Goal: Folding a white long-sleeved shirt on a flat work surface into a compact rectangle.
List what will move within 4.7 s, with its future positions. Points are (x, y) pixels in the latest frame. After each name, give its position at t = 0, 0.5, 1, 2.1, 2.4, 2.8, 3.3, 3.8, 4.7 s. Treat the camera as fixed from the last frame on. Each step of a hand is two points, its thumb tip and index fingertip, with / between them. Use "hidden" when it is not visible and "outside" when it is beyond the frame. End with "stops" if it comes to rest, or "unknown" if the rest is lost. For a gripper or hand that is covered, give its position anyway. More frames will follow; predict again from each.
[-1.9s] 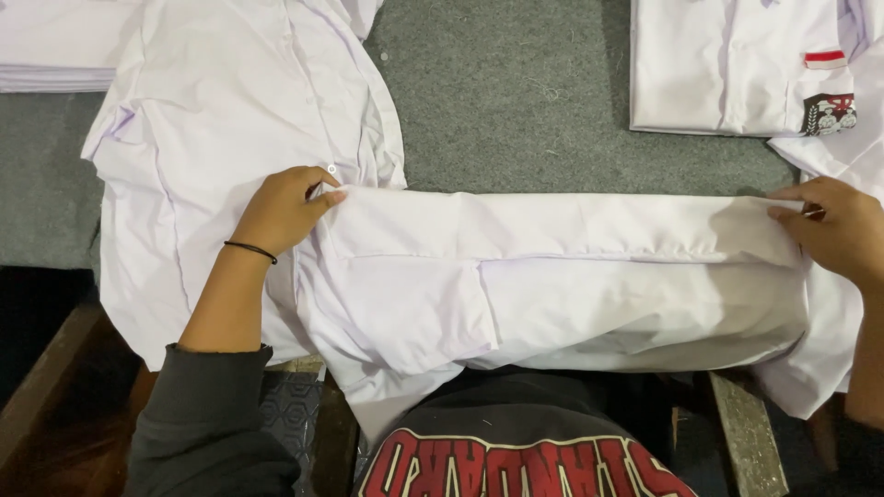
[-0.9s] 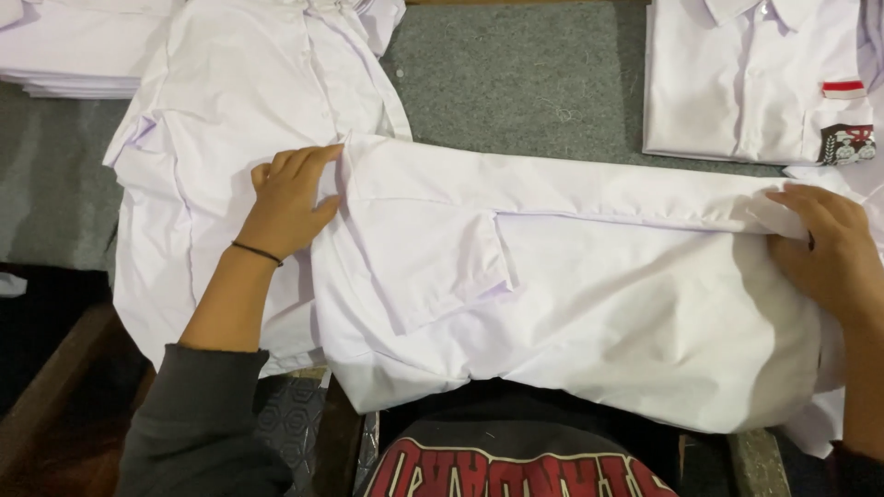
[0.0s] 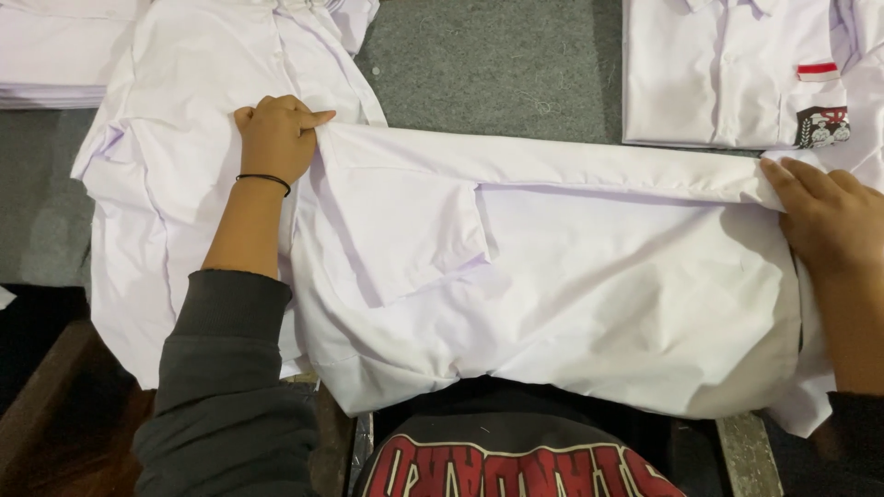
left hand: (300, 130)/(334, 119) (418, 161)/(439, 138) (515, 183)/(503, 141) (446, 182)/(424, 144) (445, 182)/(423, 144) (444, 182)/(424, 143) (444, 183)/(424, 145) (448, 183)/(426, 143) (454, 208)/(471, 195)
right hand: (777, 187)/(772, 161) (741, 185)/(720, 147) (543, 192)/(559, 149) (754, 218)/(752, 205) (768, 212)/(788, 186) (775, 201)/(818, 175) (785, 201)/(785, 203) (794, 212)/(816, 232) (705, 209)/(720, 168)

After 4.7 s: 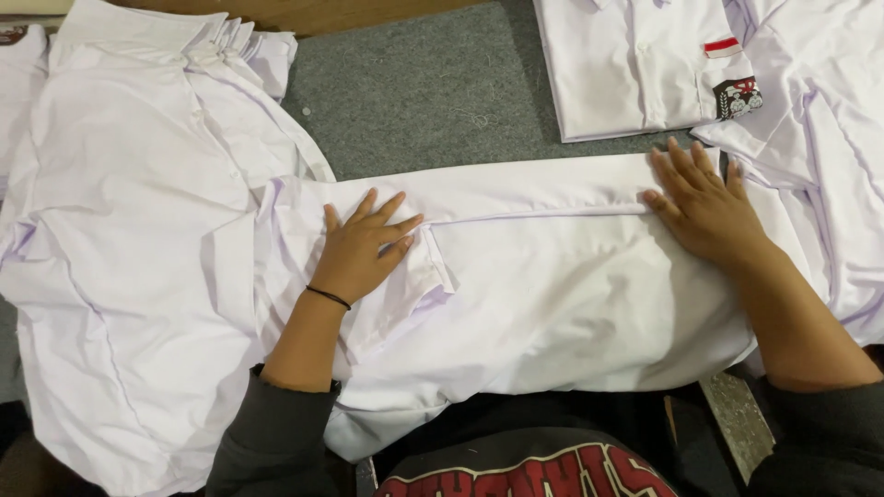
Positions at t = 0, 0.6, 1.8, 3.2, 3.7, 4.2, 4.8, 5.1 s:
left hand: (408, 239)/(424, 221) (471, 229)/(468, 185) (313, 298)/(340, 257) (315, 256)/(309, 264) (350, 247)/(355, 222) (391, 265)/(396, 230) (370, 263)/(385, 236) (360, 263)/(385, 239)
right hand: (649, 195)/(654, 153) (477, 212)/(472, 177) (580, 205)/(573, 173) (434, 237)/(438, 235) (416, 255)/(403, 226) (461, 243)/(434, 222) (509, 216)/(491, 207) (605, 212)/(582, 195)

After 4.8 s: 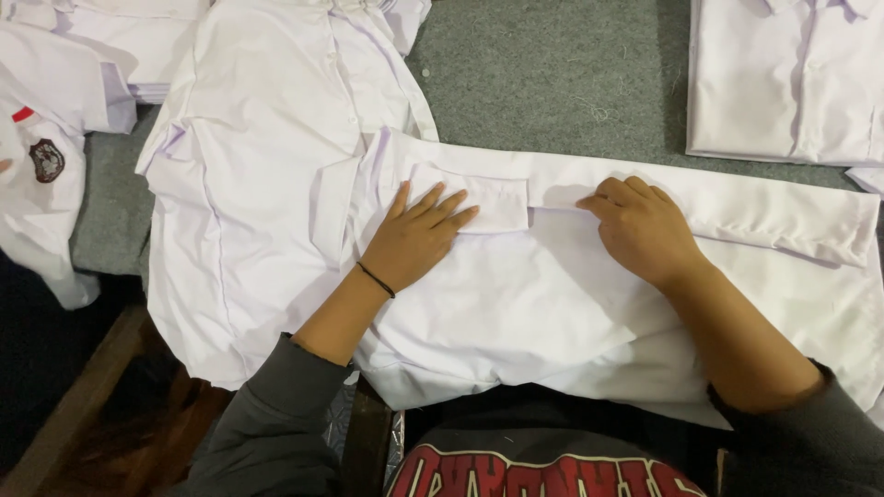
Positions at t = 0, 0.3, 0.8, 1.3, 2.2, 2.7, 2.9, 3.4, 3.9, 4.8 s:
white shirt: (601, 283) (600, 282) (597, 288) (598, 290) (594, 285) (602, 290) (602, 290) (602, 290) (604, 284) (634, 216)
left hand: (455, 231)/(477, 208) (446, 229)/(477, 211) (426, 241)/(473, 220) (425, 189)/(451, 167) (355, 144)/(384, 152) (569, 221)/(577, 178) (571, 225)/(563, 178) (469, 190)/(437, 147) (397, 148)/(395, 144) (434, 103)/(433, 74)
right hand: (607, 217)/(589, 203) (716, 236)/(693, 212) (797, 250)/(768, 243) (814, 211)/(807, 210) (841, 200)/(843, 182) (582, 214)/(589, 175) (620, 226)/(638, 183) (786, 242)/(832, 200) (859, 224)/(859, 211) outside

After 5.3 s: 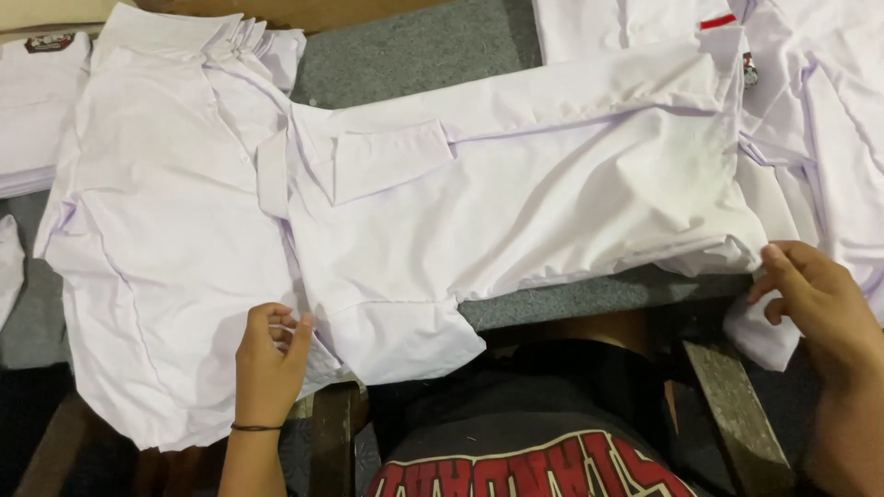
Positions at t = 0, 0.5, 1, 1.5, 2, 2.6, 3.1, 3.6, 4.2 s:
white shirt: (514, 193) (517, 202) (508, 221) (501, 220) (498, 219) (503, 178) (506, 162) stops
left hand: (308, 318)/(290, 313) (327, 338)/(324, 351) (300, 342)/(301, 347) (332, 376)/(304, 329) (294, 390)/(328, 346) (316, 288)/(295, 241) (348, 213)/(321, 158) (364, 202)/(330, 149) (361, 204)/(327, 150)
right hand: (768, 248)/(752, 263) (776, 238)/(783, 204) (765, 280)/(814, 326) (761, 324)/(739, 288) (761, 295)/(774, 287) (776, 194)/(780, 205) (740, 156)/(741, 162) (725, 157)/(735, 153) (718, 160)/(735, 165)

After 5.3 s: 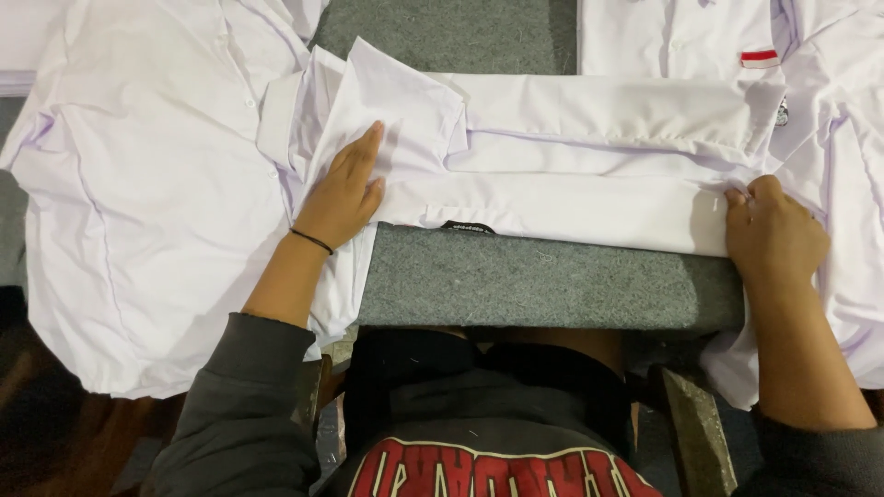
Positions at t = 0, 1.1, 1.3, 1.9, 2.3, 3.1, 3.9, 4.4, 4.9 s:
left hand: (379, 182)/(378, 126) (494, 235)/(486, 186) (493, 237)/(487, 187) (491, 237)/(487, 189) (469, 245)/(469, 201) (294, 226)/(284, 162) (291, 191)/(287, 208) (298, 204)/(307, 176) (422, 275)/(415, 224)
right hand: (735, 193)/(757, 202) (728, 219)/(777, 195) (699, 209)/(742, 168) (704, 204)/(751, 173) (543, 238)/(553, 189) (433, 106)/(465, 83) (448, 79)/(452, 76) (450, 95)/(454, 90) (447, 90)/(449, 85)

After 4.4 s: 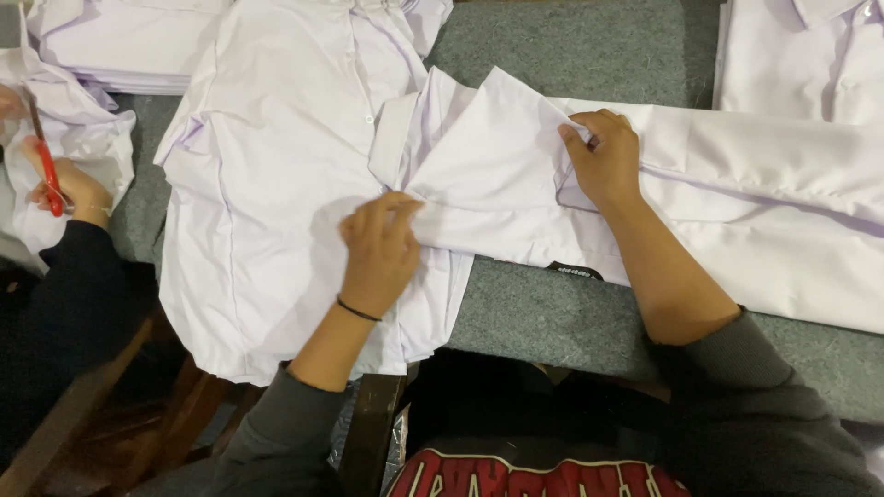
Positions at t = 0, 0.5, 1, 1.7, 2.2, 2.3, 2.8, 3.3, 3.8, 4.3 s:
left hand: (405, 231)/(419, 206) (523, 320)/(517, 262) (519, 232)/(517, 202) (468, 138)/(457, 81) (456, 139)/(461, 139) (453, 145)/(459, 150) (438, 132)/(452, 131) (459, 141)/(458, 135) (449, 172)/(433, 178) (442, 166)/(426, 160)
right hand: (565, 128)/(570, 124) (564, 124)/(567, 118) (551, 145)/(550, 138) (552, 183)/(578, 105) (542, 197)/(530, 188) (540, 204)/(526, 195) (550, 190)/(522, 188) (530, 212)/(521, 191) (498, 225)/(492, 214) (503, 211)/(532, 221)

